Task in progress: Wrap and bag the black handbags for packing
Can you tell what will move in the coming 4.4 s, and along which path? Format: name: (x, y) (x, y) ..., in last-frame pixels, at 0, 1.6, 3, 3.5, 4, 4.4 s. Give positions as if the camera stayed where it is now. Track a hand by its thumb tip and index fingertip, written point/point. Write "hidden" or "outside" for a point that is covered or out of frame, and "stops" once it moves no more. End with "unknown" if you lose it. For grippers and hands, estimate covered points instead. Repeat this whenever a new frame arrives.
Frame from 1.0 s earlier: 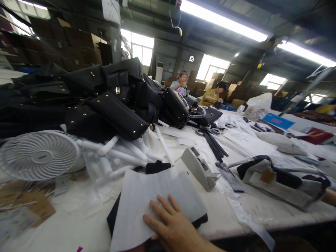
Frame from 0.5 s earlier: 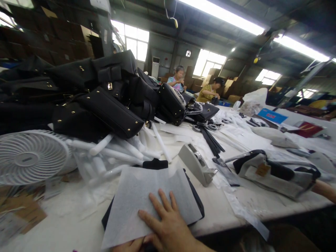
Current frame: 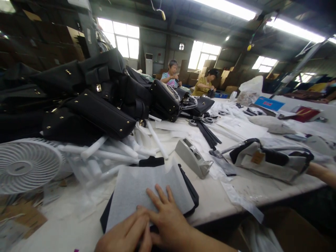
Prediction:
black handbag with gold clasp: (150, 200) (150, 200) (147, 202) (177, 178) (155, 201) (151, 203)
white wrapping sheet: (147, 195) (150, 186) (161, 166) (159, 171) (163, 165) (162, 168)
left hand: (143, 225)/(151, 215) (151, 213)/(153, 197) (155, 198)/(156, 197) unknown
right hand: (144, 243)/(138, 206) (171, 211)/(160, 199) (181, 175)/(180, 190) (179, 183)/(178, 195) (183, 181)/(180, 194) (182, 180)/(177, 193)

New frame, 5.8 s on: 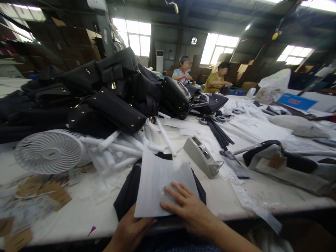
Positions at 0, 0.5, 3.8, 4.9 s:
white wrapping sheet: (164, 185) (172, 184) (158, 183) (158, 185)
left hand: (151, 219)/(156, 214) (175, 219)/(186, 209) unknown
right hand: (184, 215)/(161, 205) (175, 220)/(162, 204) (173, 209)/(164, 191) (174, 206)/(162, 190)

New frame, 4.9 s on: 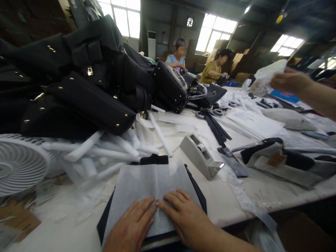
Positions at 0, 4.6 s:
black handbag with gold clasp: (153, 204) (154, 187)
left hand: (152, 222)/(157, 205) (155, 211)/(153, 188)
right hand: (171, 221)/(157, 202) (164, 181)/(161, 181)

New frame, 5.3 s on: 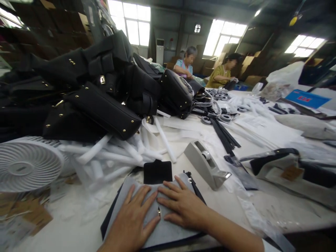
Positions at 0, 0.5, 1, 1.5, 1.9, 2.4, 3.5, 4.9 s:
black handbag with gold clasp: (156, 209) (156, 210) (156, 211) (153, 215) (153, 217) (155, 218) (156, 215) (158, 215)
white wrapping sheet: (156, 213) (158, 212) (159, 213) (153, 217) (153, 219) (155, 222) (155, 219) (154, 222)
left hand: (156, 216)/(159, 193) (154, 216)/(159, 194) (156, 218)/(158, 194) (157, 220)/(157, 197) (156, 222)/(157, 205) (148, 232)/(157, 229) (152, 232)/(162, 227) (162, 216)/(162, 227)
right hand: (165, 221)/(156, 199) (167, 189)/(162, 179) (163, 179)/(158, 175) (162, 201)/(156, 199) (167, 206)/(154, 205) (163, 211)/(154, 207) (159, 233)/(156, 207) (159, 233)/(162, 207)

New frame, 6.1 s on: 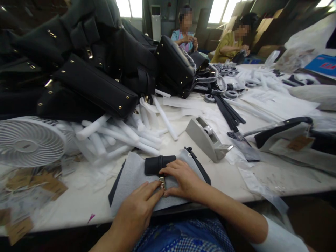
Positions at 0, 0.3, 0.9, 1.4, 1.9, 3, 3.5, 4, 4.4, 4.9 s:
black handbag with gold clasp: (159, 182) (158, 181) (156, 181) (154, 182) (155, 184) (157, 181) (156, 182) (155, 183) (161, 189) (162, 185)
white wrapping sheet: (156, 186) (157, 184) (156, 183) (155, 184) (155, 184) (156, 183) (155, 182) (154, 181) (161, 180) (162, 178)
white foam tube: (165, 118) (165, 118) (165, 118) (165, 118) (165, 118) (165, 118) (163, 111) (192, 74) (161, 237) (201, 191)
left hand: (153, 198)/(167, 188) (150, 201)/(167, 188) (152, 199)/(164, 189) (150, 199)/(164, 187) (151, 194)/(158, 178) (151, 199)/(168, 193) unknown
right hand: (162, 198)/(159, 175) (163, 188)/(160, 178) (160, 182)/(165, 185) (162, 185)/(161, 185) (165, 189)/(161, 184) (176, 214)/(171, 187) (165, 121)/(169, 123) (202, 113)/(197, 97) (221, 242)/(202, 231) (189, 215)/(179, 203)

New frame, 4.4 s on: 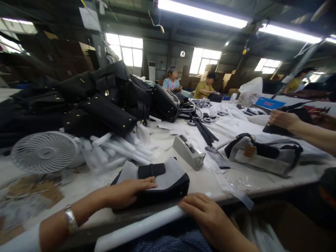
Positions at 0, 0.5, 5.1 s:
white wrapping sheet: (151, 178) (152, 177) (141, 187)
white foam tube: (150, 224) (183, 188) hidden
left hand: (131, 195)/(158, 186) (141, 203)/(158, 184) (148, 201)/(158, 192)
right hand: (191, 209)/(178, 204) (172, 200)/(165, 195) (157, 164)/(154, 157)

